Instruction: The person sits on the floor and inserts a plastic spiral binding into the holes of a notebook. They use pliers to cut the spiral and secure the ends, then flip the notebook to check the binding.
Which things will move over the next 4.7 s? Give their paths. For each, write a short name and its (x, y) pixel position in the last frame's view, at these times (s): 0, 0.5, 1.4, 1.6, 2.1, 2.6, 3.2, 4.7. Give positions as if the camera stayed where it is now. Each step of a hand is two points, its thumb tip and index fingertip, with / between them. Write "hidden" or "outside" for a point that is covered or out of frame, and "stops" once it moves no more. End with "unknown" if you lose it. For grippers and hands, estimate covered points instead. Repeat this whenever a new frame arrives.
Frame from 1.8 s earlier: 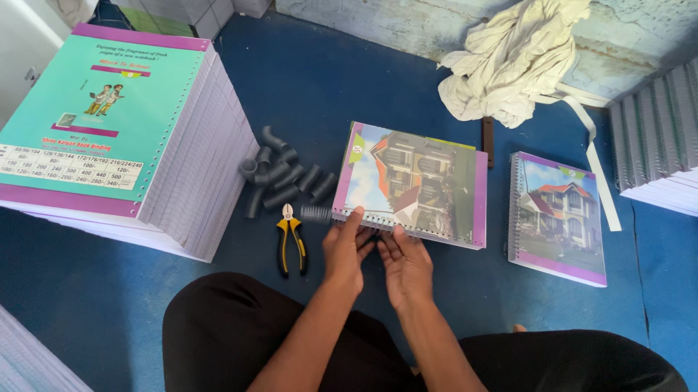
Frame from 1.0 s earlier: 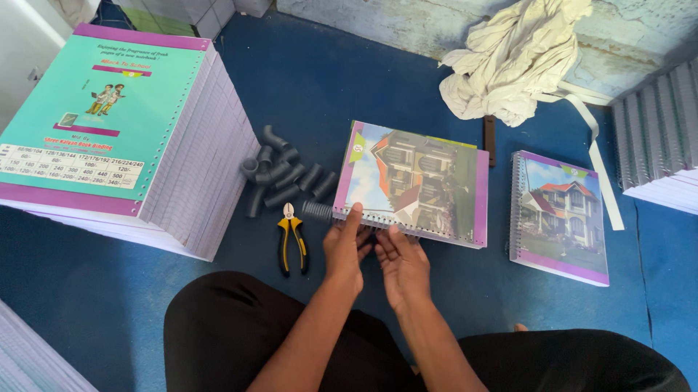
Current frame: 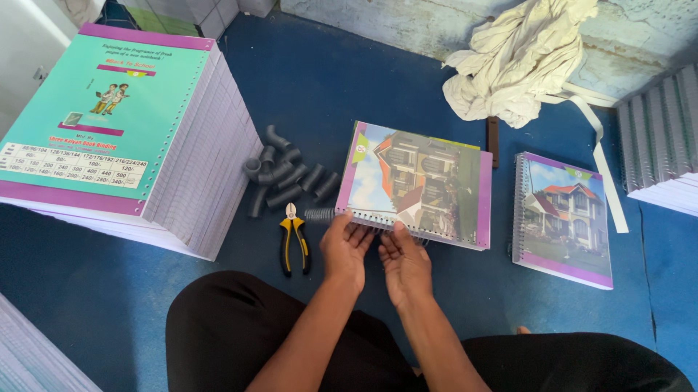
right hand: (399, 225)/(398, 228) (399, 228)/(397, 224) (433, 233)/(409, 231) (434, 230)/(411, 232) (432, 230)/(411, 232) (431, 223)/(403, 231) (407, 225)/(405, 227) (396, 230)/(398, 221)

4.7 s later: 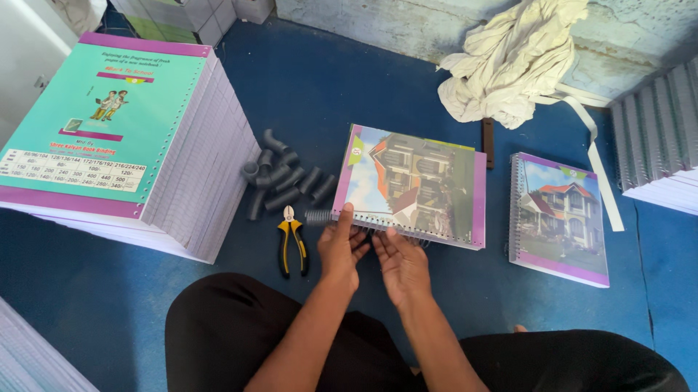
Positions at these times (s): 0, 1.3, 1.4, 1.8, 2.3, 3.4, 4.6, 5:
left hand: (347, 208)/(350, 221) (357, 213)/(351, 224) (354, 211)/(348, 226) (353, 212)/(352, 224) (354, 216)/(354, 218) (345, 216)/(352, 216) (375, 221)/(370, 224) (353, 214)/(360, 217)
right hand: (392, 231)/(395, 222) (409, 224)/(396, 229) (421, 228)/(404, 227) (431, 234)/(410, 231) (434, 230)/(411, 229) (398, 228)/(394, 227) (403, 225)/(393, 227) (404, 231)/(404, 229)

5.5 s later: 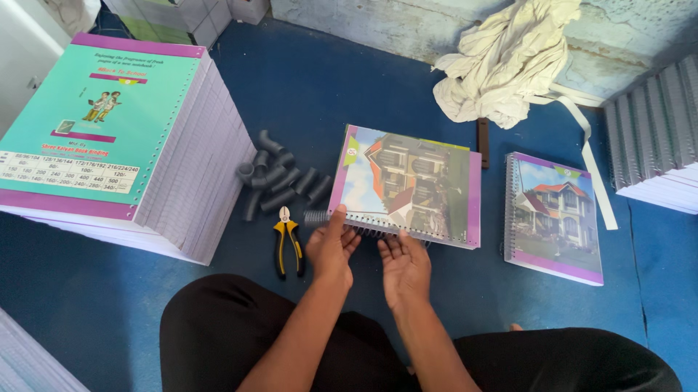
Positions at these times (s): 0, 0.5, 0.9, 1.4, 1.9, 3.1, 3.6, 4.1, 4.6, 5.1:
left hand: (342, 208)/(340, 224) (347, 217)/(342, 218) (343, 208)/(340, 223) (343, 208)/(343, 220) (351, 211)/(349, 220) (368, 226)/(364, 217) (354, 212)/(363, 216) (346, 211)/(346, 222) (348, 217)/(349, 213) (353, 211)/(349, 222)
right hand: (404, 231)/(405, 229) (408, 224)/(402, 235) (435, 235)/(417, 230) (435, 228)/(413, 237) (434, 232)/(415, 231) (410, 219)/(397, 225) (396, 229)/(398, 225) (406, 225)/(394, 224) (398, 223)/(393, 228) (388, 232)/(392, 220)

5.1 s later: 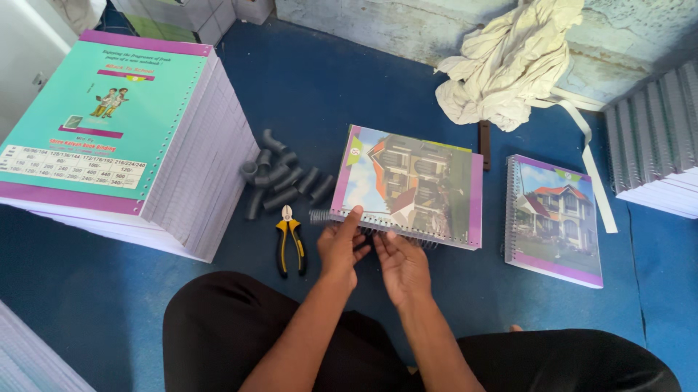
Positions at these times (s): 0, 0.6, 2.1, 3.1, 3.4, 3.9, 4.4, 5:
left hand: (357, 212)/(353, 223) (351, 218)/(349, 221) (347, 211)/(345, 226) (358, 212)/(350, 223) (346, 212)/(351, 215) (352, 208)/(349, 221) (379, 225)/(374, 221) (341, 215)/(350, 213)
right hand: (392, 233)/(396, 221) (406, 224)/(396, 227) (442, 236)/(421, 238) (412, 232)/(413, 225) (411, 227)/(406, 231) (398, 234)/(402, 223) (409, 222)/(396, 233) (406, 224)/(401, 231)

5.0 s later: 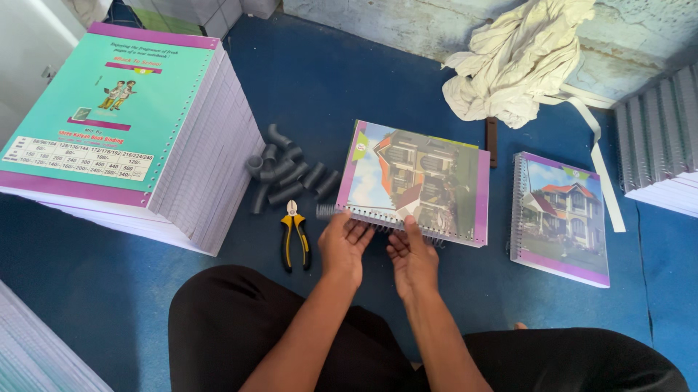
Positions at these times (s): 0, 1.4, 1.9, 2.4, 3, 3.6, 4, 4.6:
right hand: (409, 219)/(404, 226) (418, 222)/(412, 231) (446, 226)/(422, 230) (448, 236)/(427, 241) (450, 240)/(428, 244) (455, 243)/(431, 243) (456, 236)/(428, 249) (455, 235)/(431, 239)

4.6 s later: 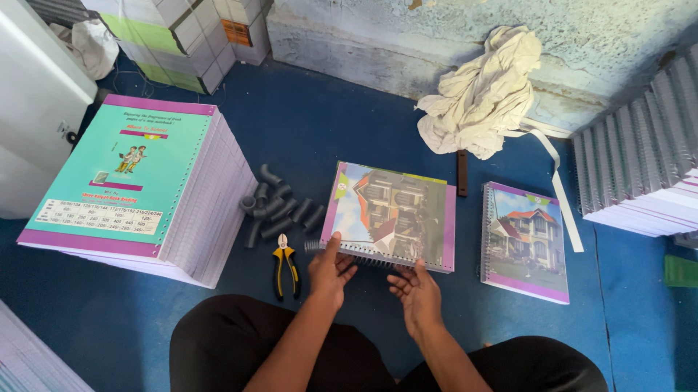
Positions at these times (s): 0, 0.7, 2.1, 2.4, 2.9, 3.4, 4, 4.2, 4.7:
left hand: (337, 237)/(341, 245) (344, 246)/(340, 250) (353, 252)/(349, 249) (353, 242)/(350, 254) (331, 247)/(331, 244) (335, 239)/(325, 243) (330, 238)/(331, 246) (356, 255)/(343, 243) (362, 250)/(355, 255)
right hand: (421, 259)/(403, 263) (422, 254)/(401, 267) (409, 252)/(391, 263) (392, 263)/(393, 254) (401, 256)/(390, 260) (404, 267)/(411, 257) (404, 267)/(412, 256) (406, 260)/(408, 259) (400, 266)/(409, 253)

